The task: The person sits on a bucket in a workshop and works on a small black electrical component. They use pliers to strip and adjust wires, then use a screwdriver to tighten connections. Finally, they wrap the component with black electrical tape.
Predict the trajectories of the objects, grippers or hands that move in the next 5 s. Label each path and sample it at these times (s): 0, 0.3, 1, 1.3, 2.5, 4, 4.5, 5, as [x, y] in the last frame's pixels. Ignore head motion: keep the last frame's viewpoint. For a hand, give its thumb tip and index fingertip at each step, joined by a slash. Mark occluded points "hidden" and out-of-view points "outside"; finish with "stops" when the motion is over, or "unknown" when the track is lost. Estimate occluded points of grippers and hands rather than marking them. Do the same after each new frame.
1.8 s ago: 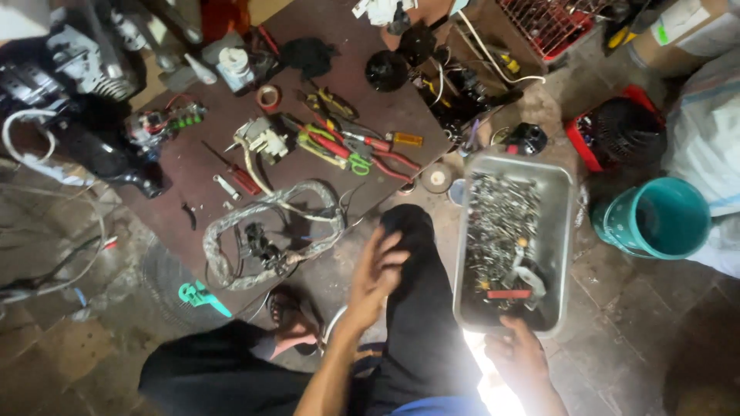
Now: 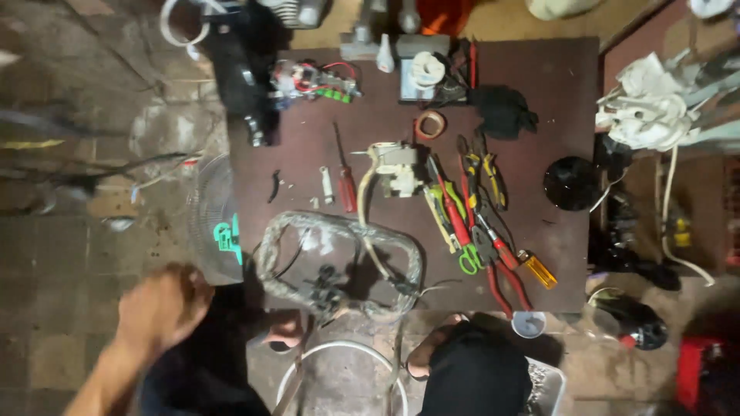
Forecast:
small black motor with plastic-wrapped cable loop: [327, 289] [327, 289] [327, 289] [327, 289] [339, 321] [359, 300] [351, 307] [337, 332]
small flat metal link: [327, 185] [327, 185] [327, 185] [338, 201] [305, 334] hidden hidden hidden
slim reddish-handled brush tool: hidden hidden hidden hidden hidden hidden [507, 172] [490, 181]
left hand: [207, 286]/[197, 291] [214, 279]/[214, 270] [206, 297]/[207, 298] [214, 288]/[212, 277] [276, 342]/[283, 329] [347, 347]/[322, 332] [329, 345]/[315, 335] [314, 372]/[293, 357]

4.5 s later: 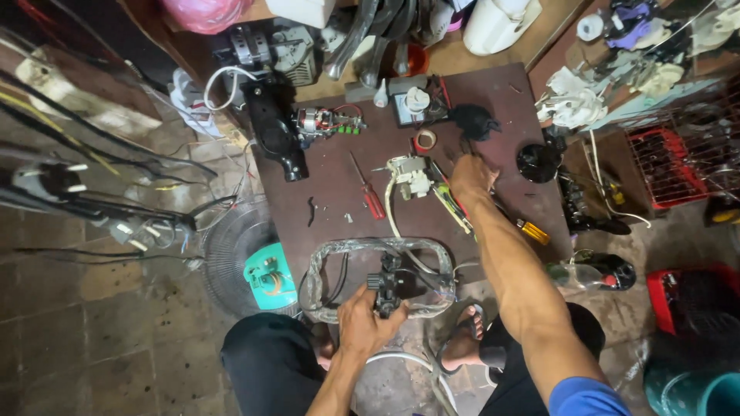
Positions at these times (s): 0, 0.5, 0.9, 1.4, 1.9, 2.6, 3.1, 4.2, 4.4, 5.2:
small black motor with plastic-wrapped cable loop: [392, 284] [389, 307] [389, 322] [392, 346] [388, 349] [390, 353] [382, 355] [388, 350] [390, 351] [375, 340]
slim reddish-handled brush tool: [468, 150] [468, 155] [429, 341] [440, 378] [431, 360] [419, 347] [423, 353] [435, 365] [432, 369] [480, 256]
left hand: [404, 303]/[384, 305] [401, 326]/[377, 326] [400, 346]/[370, 346] [404, 377]/[373, 371] [400, 385]/[366, 379] [395, 388]/[367, 383] [397, 384]/[371, 380] [404, 372]/[375, 374] [404, 371]/[374, 373] [396, 360]/[379, 358]
right hand: [453, 172]/[458, 176] [468, 164]/[466, 157] [463, 342]/[443, 334] [468, 379]/[453, 379] [462, 361]/[451, 362] [451, 355]/[434, 351] [457, 358]/[439, 354] [464, 381]/[447, 372] [466, 391]/[443, 379] [488, 270]/[479, 252]

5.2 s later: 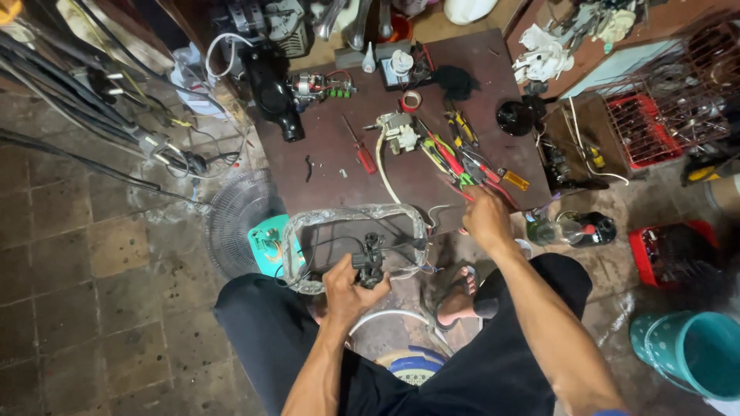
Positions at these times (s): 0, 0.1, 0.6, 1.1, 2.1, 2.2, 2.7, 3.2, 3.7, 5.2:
small black motor with plastic-wrapped cable loop: [369, 261] [368, 258] [374, 232] [375, 227] [375, 226] [375, 226] [375, 226] [375, 226] [375, 226] [376, 219]
small flat metal link: hidden hidden hidden hidden [325, 256] [329, 261] [326, 238] [372, 227] [419, 217] [412, 213]
slim reddish-handled brush tool: [462, 193] [460, 185] [447, 147] [443, 145] [456, 158] [456, 158] [456, 158] hidden hidden hidden
left hand: [387, 272]/[372, 272] [387, 267]/[372, 267] [393, 247]/[374, 245] [391, 242]/[372, 242] [328, 256]/[329, 242] [327, 254]/[328, 240] [318, 240]/[306, 223] [388, 290]/[379, 244] [377, 224]/[350, 201] [395, 224]/[378, 199]
right hand: [470, 207]/[462, 192] [467, 198]/[460, 183] [452, 161]/[450, 145] [447, 151]/[449, 141] [345, 174]/[334, 164] [343, 176]/[336, 166] [369, 177]/[365, 170] [394, 284]/[389, 273] [428, 214]/[430, 212] [427, 214]/[430, 213]

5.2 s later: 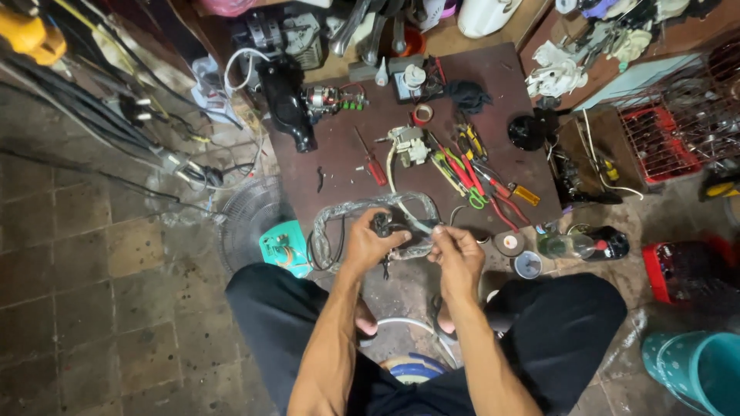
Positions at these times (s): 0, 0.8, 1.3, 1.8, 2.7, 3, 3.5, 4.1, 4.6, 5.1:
small black motor with plastic-wrapped cable loop: [386, 231] [389, 240] [389, 241] [389, 246] stops
small flat metal link: [422, 228] [438, 202] [401, 229] [395, 230] [395, 231] [394, 228] [394, 231] stops
left hand: [405, 237]/[389, 212] [401, 267]/[393, 242] [392, 248]/[377, 214] [380, 219]/[386, 208] [391, 219]/[390, 213] [391, 216]/[393, 208] [386, 217]/[391, 213] [385, 216]/[390, 213] [390, 226]/[389, 216] [387, 228]/[388, 217]
right hand: [437, 229]/[439, 229] [448, 208]/[453, 204] [415, 236]/[420, 229] [403, 236]/[404, 233] [388, 175]/[387, 170] [373, 174]/[375, 178] [393, 198]/[392, 196] [389, 219]/[397, 217] stops

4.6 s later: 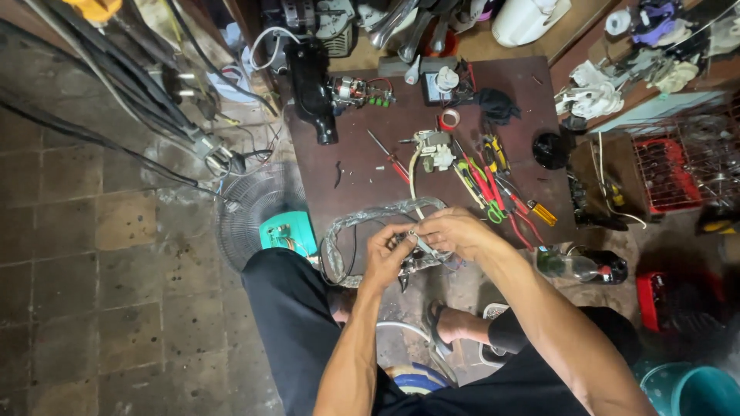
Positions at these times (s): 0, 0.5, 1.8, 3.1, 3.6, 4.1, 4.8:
red-handled screwdriver: [393, 161] [393, 161] [393, 161] [390, 150] [486, 186] [448, 192] [423, 195]
right hand: [414, 229]/[421, 227] [413, 231]/[419, 229] [408, 237]/[422, 249] [393, 165]/[398, 156] [506, 183]/[498, 177] [449, 196]/[453, 181] [412, 206]/[427, 154]

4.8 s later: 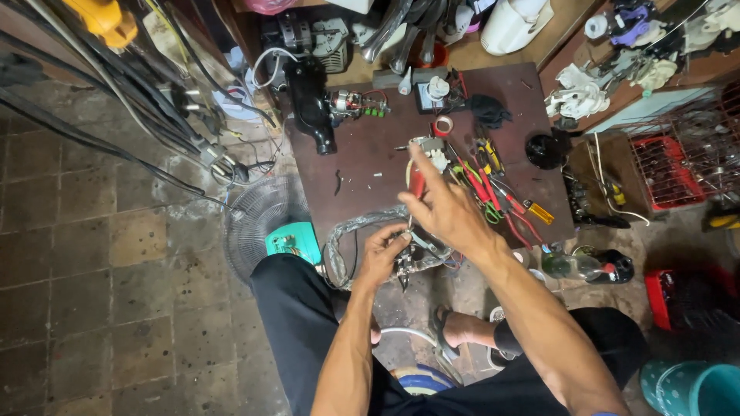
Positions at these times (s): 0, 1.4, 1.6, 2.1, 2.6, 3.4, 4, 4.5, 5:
small black motor with plastic-wrapped cable loop: [406, 260] [406, 260] [406, 258] [405, 258] [407, 259] [435, 248] [445, 246] [445, 237] [446, 250]
red-handled screwdriver: [415, 194] [410, 193] [418, 193] [417, 195] [416, 199] [500, 254] [522, 261] [523, 248] [516, 256]
left hand: [409, 235]/[409, 223] [408, 237]/[407, 227] [409, 236]/[408, 226] [408, 233]/[409, 223] [406, 234]/[406, 225] [452, 248]/[452, 236] [459, 246]/[460, 240] [459, 235]/[462, 231] [460, 252]/[461, 245]
right hand: [402, 202]/[413, 153] [400, 180]/[410, 157] [401, 182]/[414, 169] [403, 177]/[408, 161] [409, 181]/[400, 159] [509, 271]/[504, 254] [517, 281]/[512, 259] [518, 258]/[513, 257] [518, 268]/[521, 266]

